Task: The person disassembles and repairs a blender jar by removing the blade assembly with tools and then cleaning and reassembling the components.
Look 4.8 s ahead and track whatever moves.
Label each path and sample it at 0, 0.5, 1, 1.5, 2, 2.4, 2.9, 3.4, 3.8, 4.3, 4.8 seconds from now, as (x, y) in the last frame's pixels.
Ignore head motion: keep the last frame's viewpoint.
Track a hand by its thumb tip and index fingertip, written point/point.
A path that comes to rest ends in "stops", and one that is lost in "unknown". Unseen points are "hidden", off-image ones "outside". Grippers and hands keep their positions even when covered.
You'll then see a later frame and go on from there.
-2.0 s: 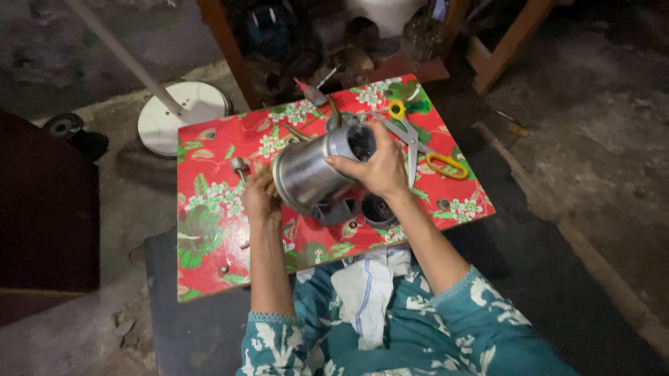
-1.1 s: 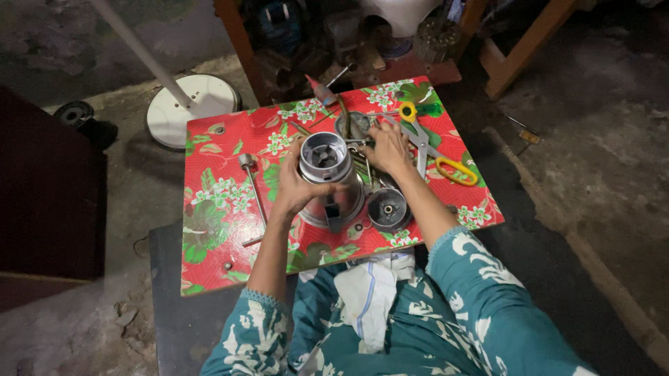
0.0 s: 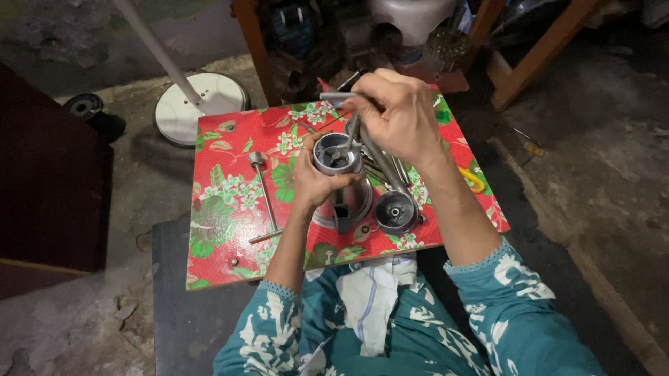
T-handle socket wrench: (352, 123) (337, 130) (333, 128) (330, 115) (331, 116) (329, 113) (332, 114) (332, 123) (334, 123) (333, 125) (316, 113)
left hand: (357, 178)/(330, 136) (357, 179)/(331, 134) (327, 149)/(334, 136) (331, 148)/(332, 140) (334, 148)/(333, 139) (331, 148)/(331, 142) (336, 149)/(332, 144) (334, 145)/(336, 140) (336, 146)/(337, 140) (334, 141)/(338, 134) (328, 143)/(330, 140)
right hand: (347, 98)/(355, 96) (323, 115)/(334, 106) (329, 124)/(317, 103) (307, 123)/(323, 74) (300, 108)/(324, 95) (292, 117)/(329, 99) (321, 124)/(302, 87) (338, 113)/(302, 87) (328, 104)/(323, 94) (335, 108)/(321, 100) (285, 128)/(308, 109)

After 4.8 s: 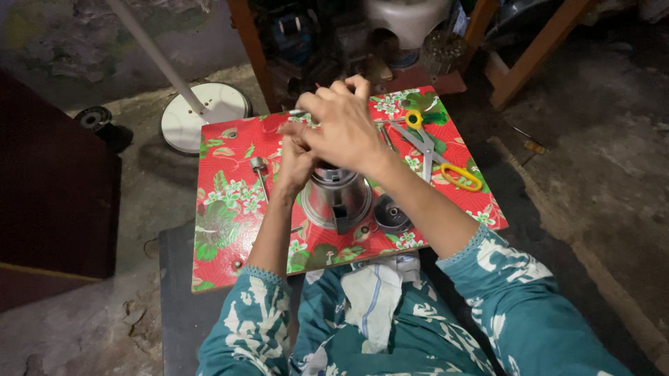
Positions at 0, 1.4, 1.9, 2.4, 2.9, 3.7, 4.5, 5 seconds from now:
steel blender jar: (337, 191) (335, 189) (335, 188) (336, 185) (338, 188) (341, 151) (346, 159) (354, 168)
T-handle socket wrench: (314, 117) (330, 115) (329, 125) (379, 96) (391, 160) hidden (411, 168) hidden
left hand: (327, 147)/(329, 144) (333, 146)/(333, 139) (336, 149)/(329, 145) (351, 193)/(319, 128) (352, 195)/(327, 146) (368, 199)/(394, 178) (346, 193)/(315, 148) (370, 218)/(331, 177)
right hand: (284, 131)/(305, 113) (331, 116)/(329, 67) (333, 121)/(288, 90) (402, 63)/(400, 51) (413, 145)/(410, 142) (399, 131)/(366, 144) (366, 184)/(366, 133) (384, 199)/(377, 167)

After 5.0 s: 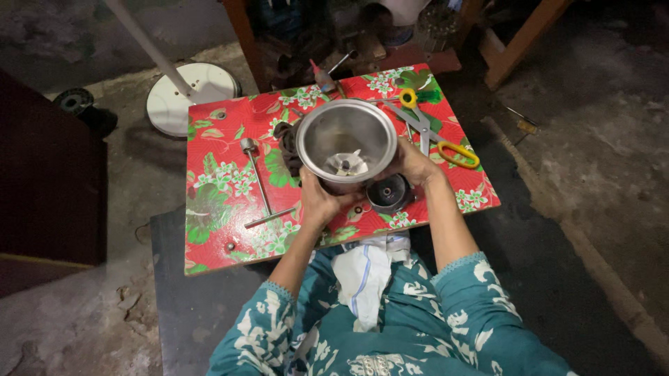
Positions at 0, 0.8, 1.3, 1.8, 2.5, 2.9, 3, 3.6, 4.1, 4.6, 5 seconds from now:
steel blender jar: (346, 145) (348, 141) (348, 139) (349, 140) (354, 143) (354, 147) (353, 146) (352, 139) (350, 144) (357, 144) (372, 133)
dark rag: (287, 146) (287, 146) (287, 146) (287, 146) (287, 146) (287, 146) (287, 146) (287, 146) (287, 146) (287, 146) (317, 149)
left hand: (362, 195)/(322, 155) (356, 191)/(326, 159) (353, 192)/(324, 161) (352, 190)/(324, 159) (354, 187)/(327, 156) (358, 183)/(332, 156) (359, 183)/(333, 157) (356, 185)/(331, 155) (333, 180)/(324, 159) (309, 167)/(303, 150) (307, 161)/(303, 125)
right hand: (377, 177)/(369, 145) (400, 144)/(392, 142) (403, 140)/(392, 138) (405, 140)/(397, 135) (412, 137)/(399, 130) (415, 140)/(402, 133) (415, 139)/(402, 133) (402, 121)/(385, 122) (382, 142)/(374, 142) (390, 141)/(382, 143) (412, 134)/(407, 131)

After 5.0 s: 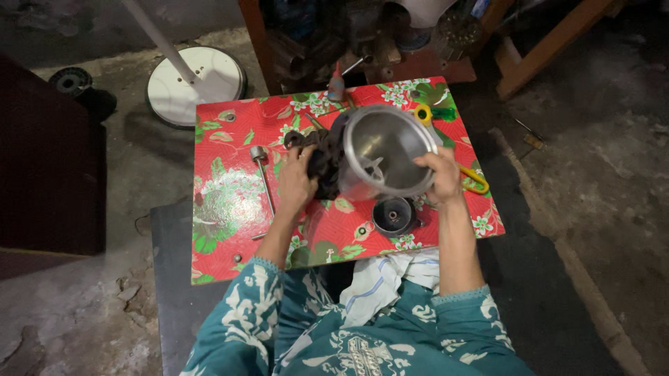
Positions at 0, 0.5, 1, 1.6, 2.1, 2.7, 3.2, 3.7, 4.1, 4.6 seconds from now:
steel blender jar: (383, 154) (374, 139) (350, 152) (336, 165) (327, 165) (330, 169) (341, 162) (303, 158) (300, 178) (306, 184)
dark rag: (324, 162) (327, 186) (334, 204) hidden hidden hidden hidden (357, 180) stops
left hand: (315, 178)/(313, 142) (316, 179)/(318, 166) (275, 172)/(322, 163) (314, 156)/(339, 154) (321, 155)/(338, 154) (328, 160)/(343, 158) (311, 168)/(307, 160) (272, 164)/(268, 145) (265, 182)/(262, 157) (266, 180)/(263, 153)
right hand: (423, 158)/(418, 154) (421, 146)/(418, 136) (388, 154)/(382, 157) (373, 165)/(368, 160) (367, 162)/(360, 152) (369, 167)/(362, 163) (382, 158)/(374, 161) (362, 146)/(350, 158) (405, 146)/(399, 149) (370, 135)/(373, 131)

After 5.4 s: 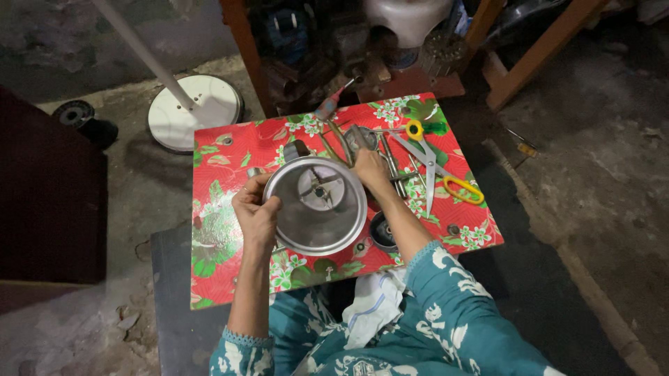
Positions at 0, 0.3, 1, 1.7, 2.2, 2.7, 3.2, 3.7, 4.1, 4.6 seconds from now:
steel blender jar: (315, 203) (314, 202) (325, 213) (327, 181) (324, 178) (331, 185) (337, 185) stops
pliers with olive handles: (341, 149) (354, 142) (377, 168) (402, 141) (444, 111) (366, 144) (314, 172) (318, 182) (339, 184) (392, 175)
left hand: (276, 199)/(276, 179) (277, 201)/(276, 179) (287, 215)/(287, 191) (319, 208)/(328, 185) (338, 199)/(338, 172) (334, 176)/(340, 152) (309, 171)/(325, 163) (312, 173)/(326, 164) (332, 172)/(344, 158) (263, 157)/(258, 154)
right hand: (341, 168)/(360, 163) (356, 163)/(363, 158) (371, 165)/(368, 158) (409, 142)/(411, 133) (455, 99)/(456, 104) (362, 139)/(363, 142) (330, 175)/(329, 164) (344, 207)/(356, 194) (339, 241)/(347, 206) (378, 225)/(389, 216)

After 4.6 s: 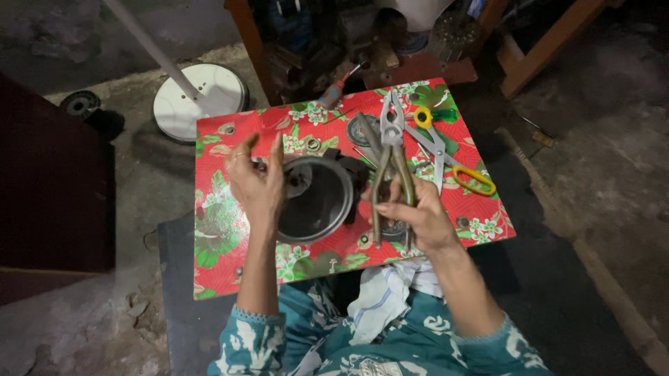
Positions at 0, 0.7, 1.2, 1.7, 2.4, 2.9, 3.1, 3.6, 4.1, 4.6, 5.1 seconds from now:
steel blender jar: (310, 195) (314, 185) (330, 169) (324, 166) (325, 167) (324, 168) (323, 167) (325, 171) stops
pliers with olive handles: (392, 157) (374, 211) (364, 181) (365, 171) (362, 167) (357, 170) (356, 167) (352, 173) (352, 188) (351, 186) (346, 180)
left hand: (265, 142)/(260, 139) (274, 152)/(257, 127) (277, 120)/(290, 143) (282, 138)/(289, 146) (276, 142)/(293, 145) (277, 141)/(290, 145) (278, 140)/(293, 146) (278, 141)/(287, 147) (279, 142)/(284, 150) (279, 143)/(286, 148) (281, 141)/(290, 147)
right hand: (384, 212)/(396, 202) (394, 248)/(373, 229) (388, 208)/(382, 195) (373, 192)/(369, 173) (365, 187)/(367, 166) (361, 190)/(368, 180) (363, 189)/(368, 171) (377, 197)/(364, 177) (370, 201)/(353, 204) (367, 196)/(351, 201) (364, 197)/(364, 193)

